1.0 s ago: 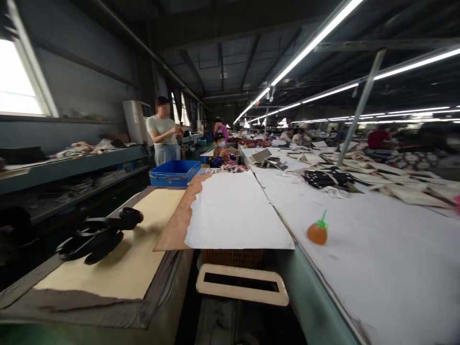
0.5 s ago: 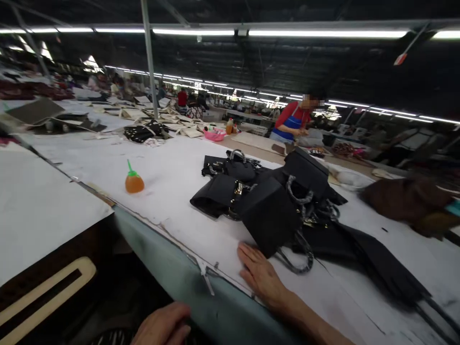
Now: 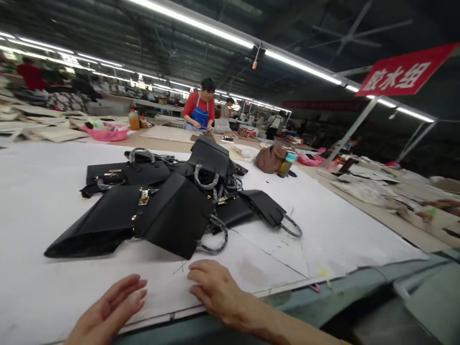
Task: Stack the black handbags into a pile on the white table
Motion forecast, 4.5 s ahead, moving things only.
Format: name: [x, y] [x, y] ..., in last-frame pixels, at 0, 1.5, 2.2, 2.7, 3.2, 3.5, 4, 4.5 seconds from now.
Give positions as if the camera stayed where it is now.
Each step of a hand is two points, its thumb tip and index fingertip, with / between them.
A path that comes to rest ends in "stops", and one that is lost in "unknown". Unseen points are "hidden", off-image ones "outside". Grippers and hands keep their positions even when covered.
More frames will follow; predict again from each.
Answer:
black handbag with wrapped handles: [158, 218] [168, 198] [161, 194] [160, 194] [160, 196] [164, 195] [161, 197] [162, 200]
black handbag with wrapped handles: [264, 207] [264, 207] [264, 207] [264, 207] [264, 207] [238, 237] [285, 223] [243, 140]
stained white paper sheet: [248, 251] [248, 251] [264, 242] [265, 244] [252, 264] [243, 222] stops
right hand: [194, 287]/[186, 277] [233, 200]/[225, 204] [241, 236]/[240, 233] [241, 239]/[240, 238] [204, 283]/[208, 280] [246, 259]/[239, 241] [305, 207]/[301, 209] [269, 118]/[265, 122]

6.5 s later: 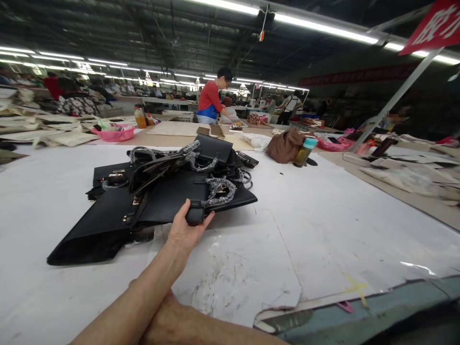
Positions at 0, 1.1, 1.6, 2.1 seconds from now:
black handbag with wrapped handles: [155, 204] [161, 217] [152, 206] [155, 220]
stained white paper sheet: [230, 268] hidden [201, 284] [172, 302]
left hand: [190, 200]/[195, 199] [131, 245]/[129, 242] [113, 212]/[112, 208] [129, 235]/[123, 232]

